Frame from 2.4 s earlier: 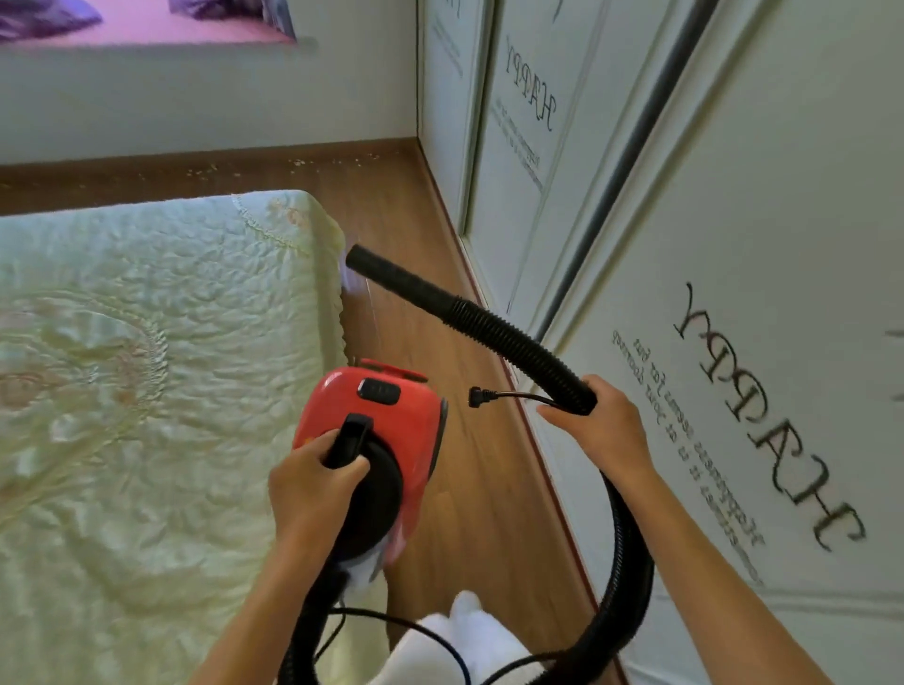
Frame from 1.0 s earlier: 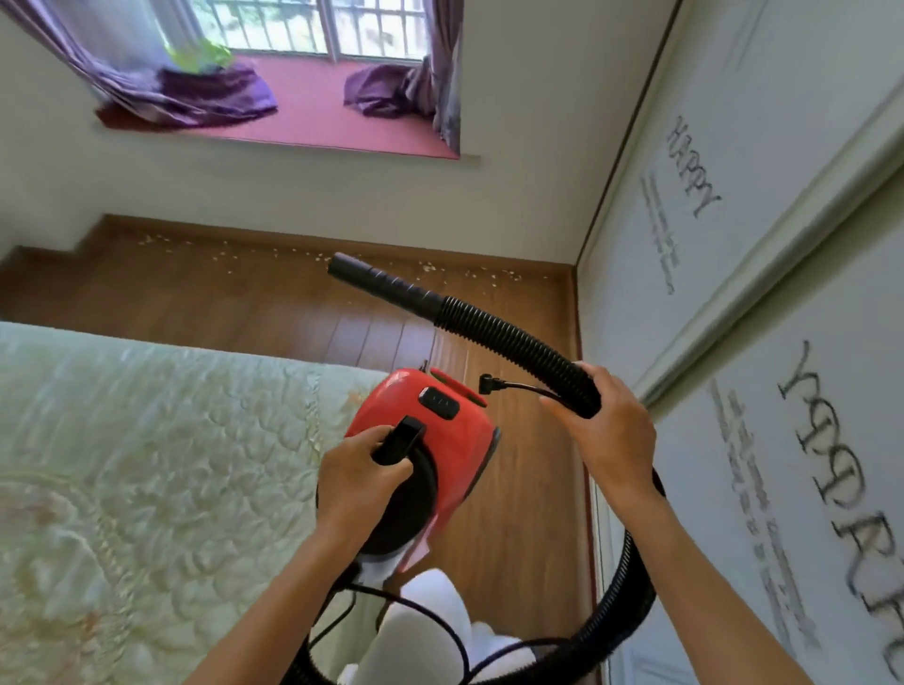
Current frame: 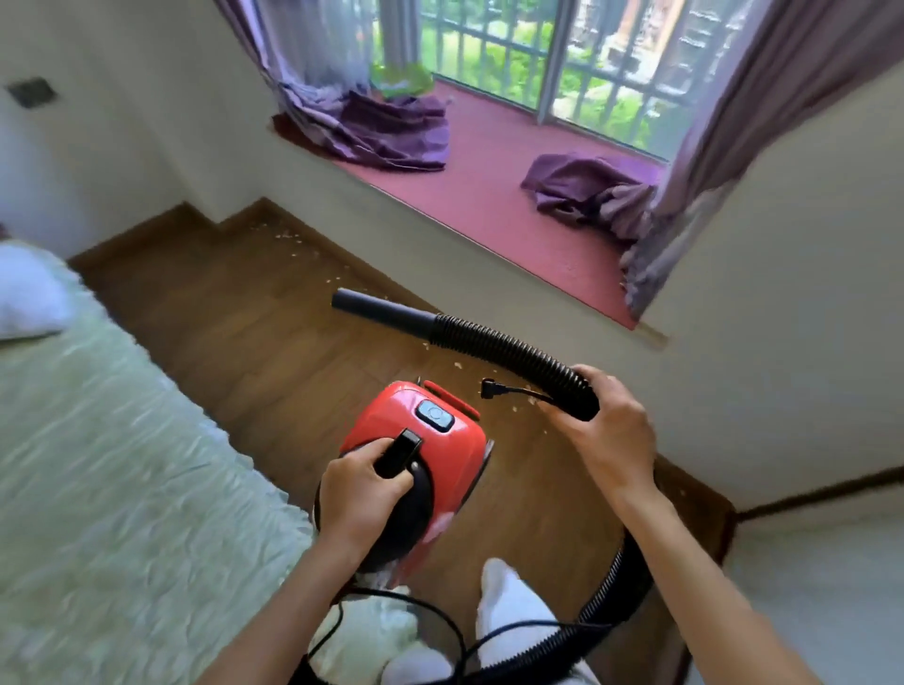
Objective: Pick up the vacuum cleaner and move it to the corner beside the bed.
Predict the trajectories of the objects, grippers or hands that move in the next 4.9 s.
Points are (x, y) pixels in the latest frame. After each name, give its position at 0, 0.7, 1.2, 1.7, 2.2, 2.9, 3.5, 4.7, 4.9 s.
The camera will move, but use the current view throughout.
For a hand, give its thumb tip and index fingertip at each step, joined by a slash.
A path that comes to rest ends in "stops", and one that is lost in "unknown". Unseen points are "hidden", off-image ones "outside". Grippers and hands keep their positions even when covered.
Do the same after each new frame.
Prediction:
red vacuum cleaner body: (410, 469) (261, 320) (175, 240) (112, 165) (91, 169) (168, 260) (182, 279) stops
black ribbed vacuum hose: (629, 576) (405, 246) (280, 142) (196, 86) (157, 99) (218, 193) (229, 208) (259, 254) (256, 248)
black power plug with cord: (492, 388) (294, 218) (190, 135) (112, 97) (99, 109) (177, 207) (188, 224) (211, 274) (211, 263)
left hand: (410, 470)/(408, 450) (252, 299)/(243, 298) (162, 212)/(156, 208) (91, 133)/(87, 140) (78, 153)/(70, 144) (162, 248)/(159, 248) (175, 267)/(173, 267) (178, 272)/(169, 275) (179, 273)/(169, 277)
right hand: (543, 407)/(568, 373) (328, 207)/(335, 187) (220, 127)/(224, 111) (137, 86)/(141, 76) (117, 96)/(123, 91) (185, 197)/(192, 195) (194, 213)/(203, 211) (220, 259)/(226, 258) (220, 250)/(225, 248)

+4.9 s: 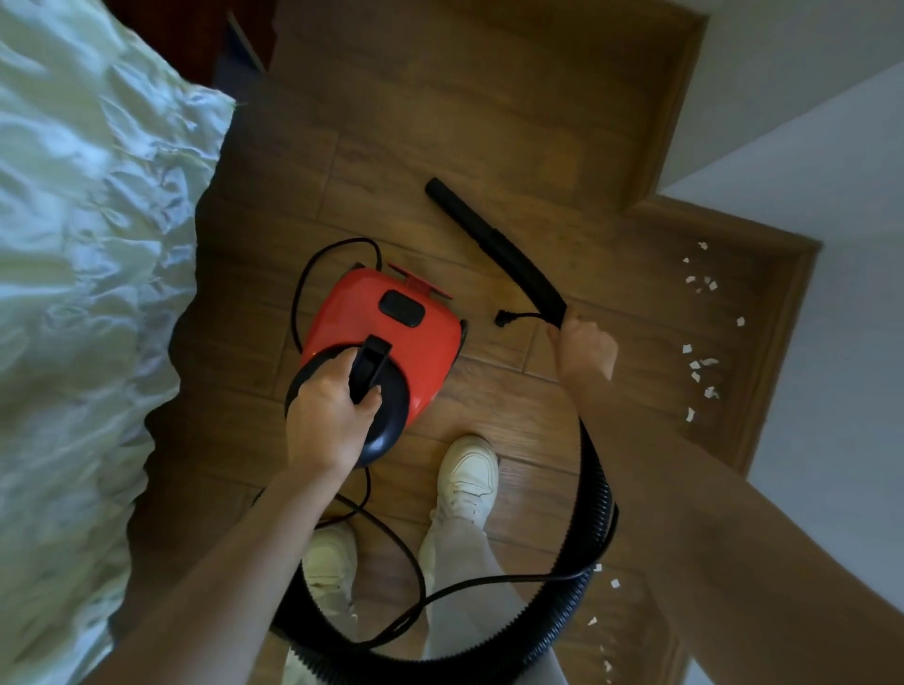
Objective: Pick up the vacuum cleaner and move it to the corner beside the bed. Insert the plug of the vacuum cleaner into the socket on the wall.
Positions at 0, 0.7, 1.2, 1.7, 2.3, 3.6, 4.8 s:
red vacuum cleaner body: (379, 360) (396, 345) stops
black ribbed vacuum hose: (595, 494) (523, 315) stops
left hand: (377, 384)/(357, 350) outside/(203, 517) unknown
right hand: (555, 326)/(571, 325) outside unknown

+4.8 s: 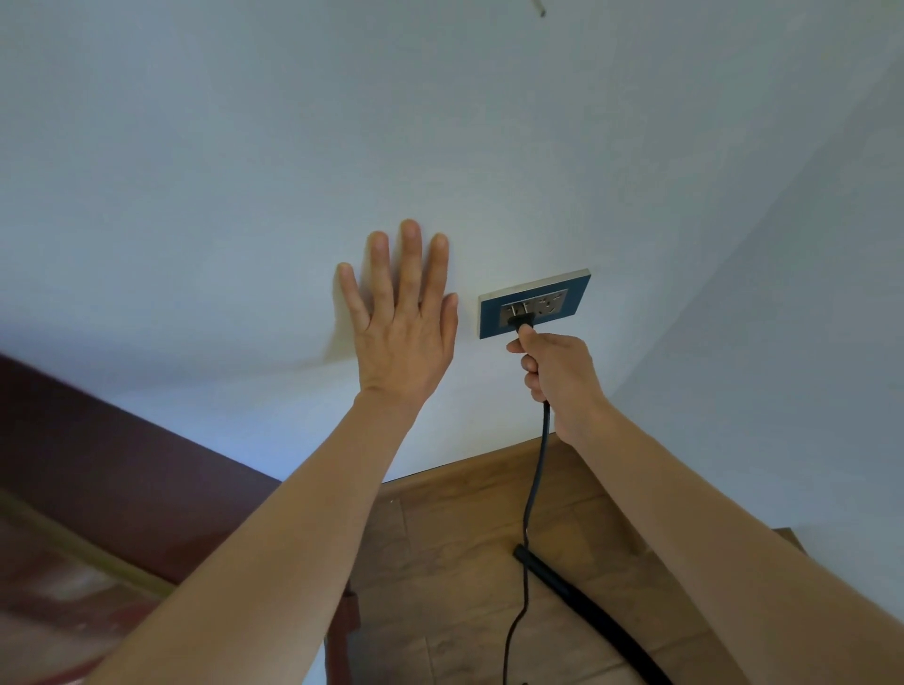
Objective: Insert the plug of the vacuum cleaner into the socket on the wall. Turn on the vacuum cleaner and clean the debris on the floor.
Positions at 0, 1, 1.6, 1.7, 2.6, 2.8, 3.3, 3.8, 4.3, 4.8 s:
left hand: (451, 287)/(425, 231) (450, 290)/(427, 234) (448, 289)/(427, 233) (449, 289)/(428, 233) (449, 290)/(427, 234) (448, 290)/(426, 233) (450, 373)/(437, 305) outside outside outside
right hand: (524, 324)/(507, 345) (520, 313)/(504, 333) (516, 315)/(503, 323) (515, 315)/(507, 321) (524, 306)/(518, 311) (526, 306)/(522, 312) (556, 406)/(570, 383) outside outside outside

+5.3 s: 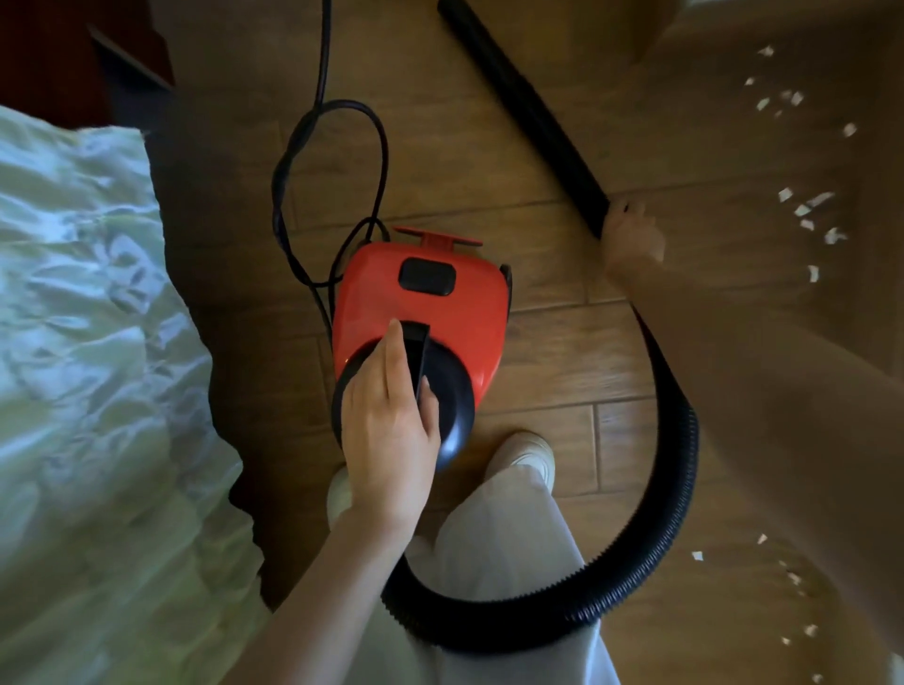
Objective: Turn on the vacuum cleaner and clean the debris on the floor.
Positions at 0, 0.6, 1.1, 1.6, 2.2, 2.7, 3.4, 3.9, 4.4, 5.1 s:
red vacuum cleaner body: (420, 343) (416, 350) (568, 412) outside outside outside outside outside outside outside
black ribbed vacuum hose: (677, 438) outside hidden hidden hidden hidden hidden hidden hidden outside
left hand: (417, 380)/(386, 332) (434, 375)/(418, 343) (794, 678)/(811, 542) unknown
right hand: (612, 240)/(627, 200) (660, 272)/(678, 242) unknown

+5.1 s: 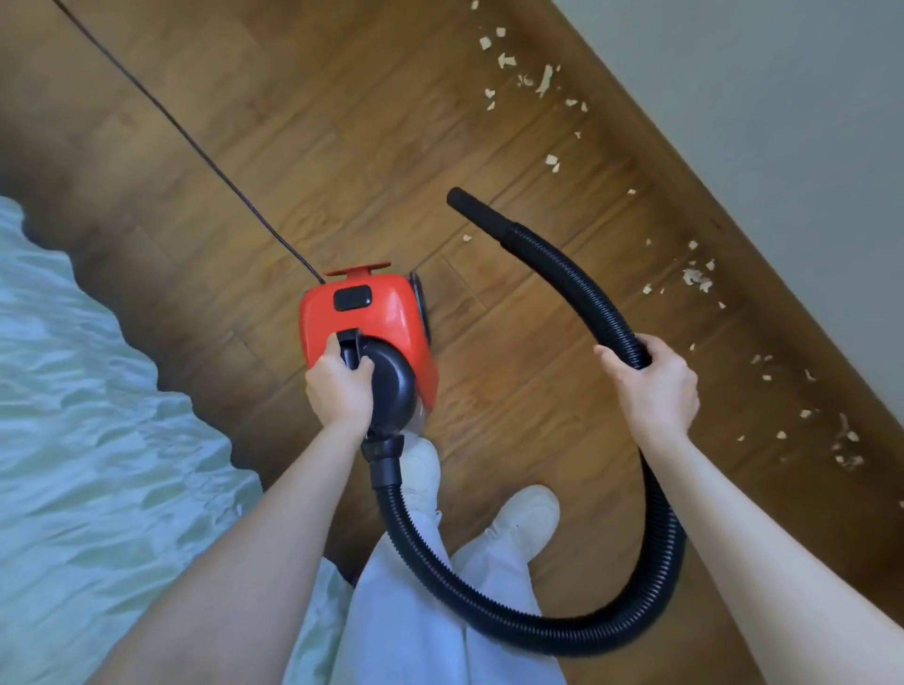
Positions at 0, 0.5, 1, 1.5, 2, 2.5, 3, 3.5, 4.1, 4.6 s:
black ribbed vacuum hose: (661, 551) (629, 543) (592, 544) (564, 547) (560, 522) (593, 587) outside outside outside (747, 643)
left hand: (362, 357)/(346, 347) (351, 364)/(322, 331) (354, 337)/(338, 286) (364, 327)/(349, 281) (362, 330)/(354, 286) (421, 333)/(410, 287) outside outside outside/(836, 681) (767, 662)/(780, 620)
right hand: (607, 341)/(628, 336) (557, 331)/(582, 322) (497, 318)/(528, 303) (472, 318)/(498, 305) (479, 309)/(507, 299) (525, 320)/(561, 308) (896, 546)/outside outside (864, 665)/outside (793, 592)/(842, 586)

